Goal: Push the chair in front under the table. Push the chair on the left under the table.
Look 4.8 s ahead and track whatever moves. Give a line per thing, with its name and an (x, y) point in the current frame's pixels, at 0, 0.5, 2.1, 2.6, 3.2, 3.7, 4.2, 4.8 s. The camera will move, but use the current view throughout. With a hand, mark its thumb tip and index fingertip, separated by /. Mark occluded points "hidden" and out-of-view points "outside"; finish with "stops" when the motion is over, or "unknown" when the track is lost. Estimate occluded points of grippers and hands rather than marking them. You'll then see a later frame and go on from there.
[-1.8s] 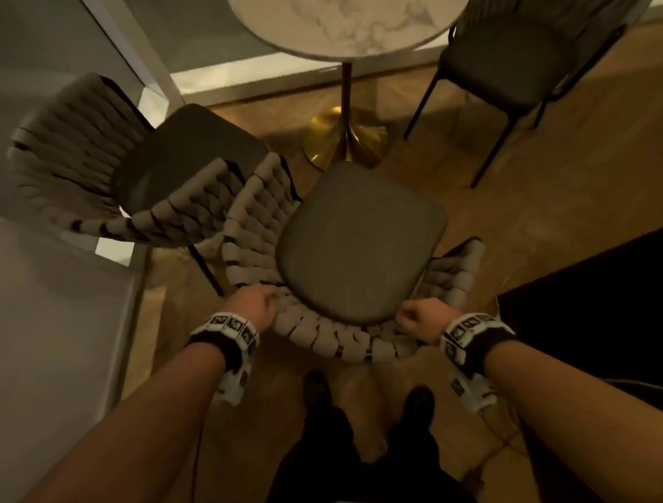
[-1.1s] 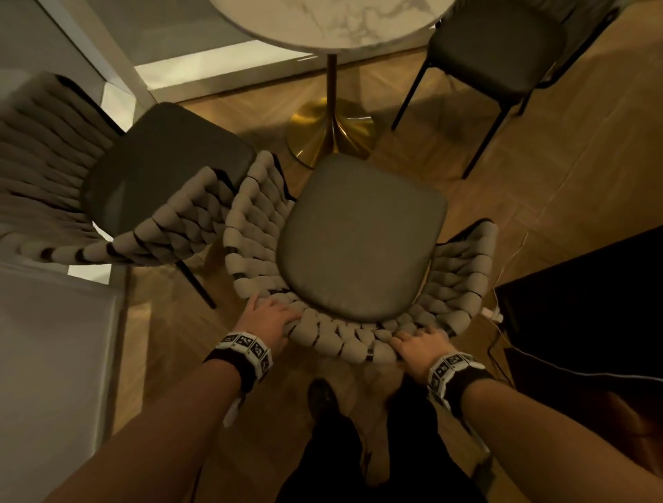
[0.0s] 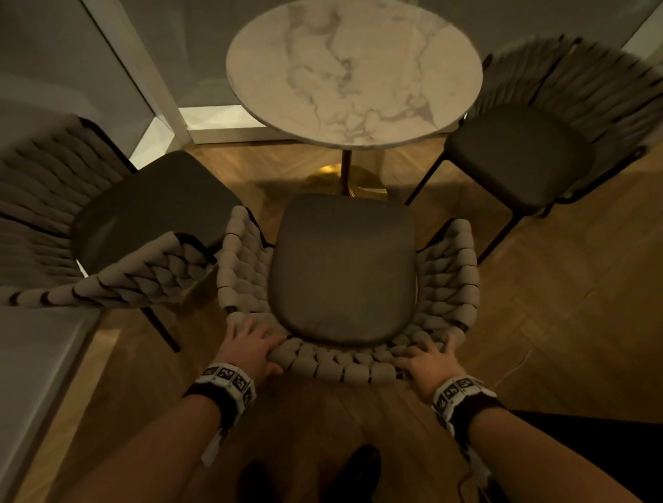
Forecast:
gray woven-back chair: (344, 287) (346, 262) (325, 213) stops
gray woven-back chair: (119, 225) (119, 225) (119, 225) (119, 225) (71, 199) (14, 168) (61, 133) (66, 116)
left hand: (283, 364)/(287, 332) (294, 329)/(301, 309) unknown
right hand: (404, 380)/(389, 353) (417, 335)/(396, 313) unknown

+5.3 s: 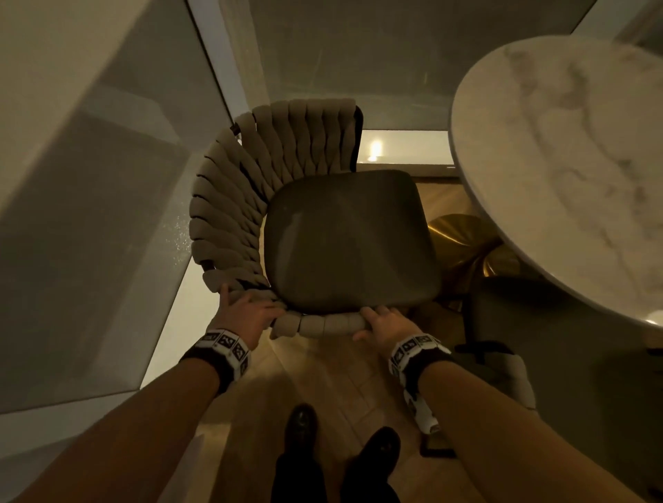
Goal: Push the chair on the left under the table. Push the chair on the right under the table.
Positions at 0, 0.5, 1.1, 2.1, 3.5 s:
gray woven-back chair: (316, 230) (336, 199) (338, 199) (328, 219) (328, 219)
left hand: (256, 321)/(290, 299) (280, 276)/(308, 264) (289, 282)/(307, 265) unknown
right hand: (352, 332)/(361, 311) (375, 300)/(374, 279) (382, 299)/(380, 280) unknown

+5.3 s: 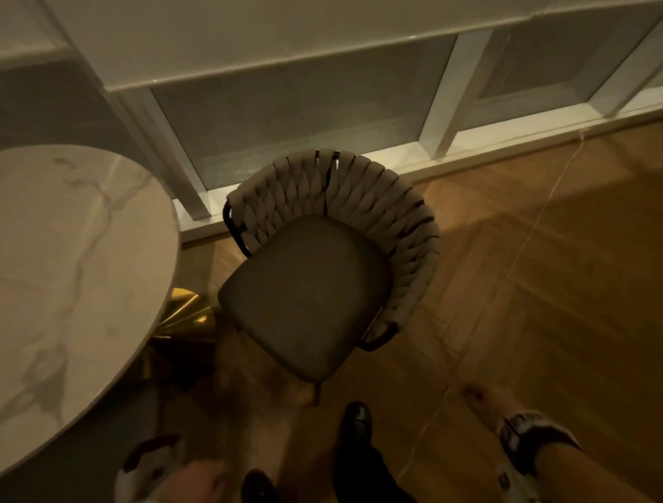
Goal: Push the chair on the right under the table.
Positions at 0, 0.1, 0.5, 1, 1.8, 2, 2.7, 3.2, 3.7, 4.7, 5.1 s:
gray woven-back chair: (326, 264) (326, 264) (328, 253) (316, 259) (277, 263) (264, 264) (261, 265) (264, 262) (262, 269) (255, 260) (262, 270)

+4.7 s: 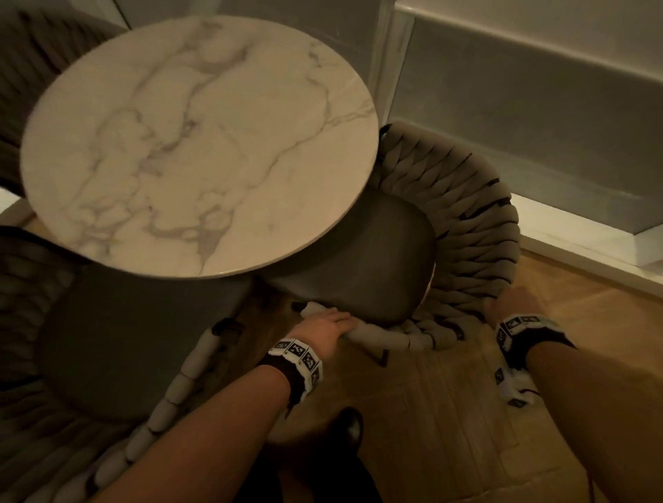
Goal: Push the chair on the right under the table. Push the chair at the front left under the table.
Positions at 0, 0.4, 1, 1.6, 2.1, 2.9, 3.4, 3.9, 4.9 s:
gray woven-back chair: (109, 353) (109, 353) (109, 344) (110, 319) (91, 330) (95, 325) outside stops
gray woven-back chair: (399, 244) (398, 258) (398, 258) (398, 258) (403, 249) (403, 252) (418, 248) stops
left hand: (335, 339)/(358, 320) (174, 400)/(193, 376) outside/(98, 464) (72, 454)/(94, 435) (173, 386)/(167, 357) (179, 377)/(178, 358) (129, 386)/(139, 383) unknown
right hand: (483, 296)/(496, 301) (251, 334)/(253, 329) (181, 381)/(176, 364) (191, 352)/(179, 338) (382, 342)/(402, 317) (375, 353)/(388, 339) (344, 363)/(346, 342) unknown

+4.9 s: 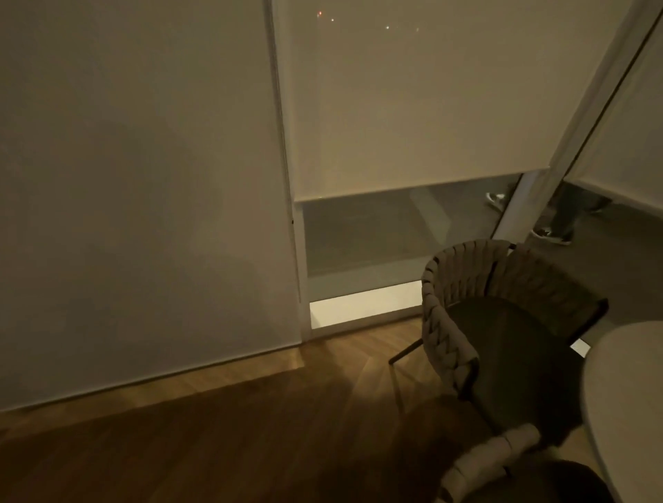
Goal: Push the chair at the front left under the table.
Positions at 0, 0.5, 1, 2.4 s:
gray woven-back chair: (502, 332) (502, 332) (502, 332) (534, 294)

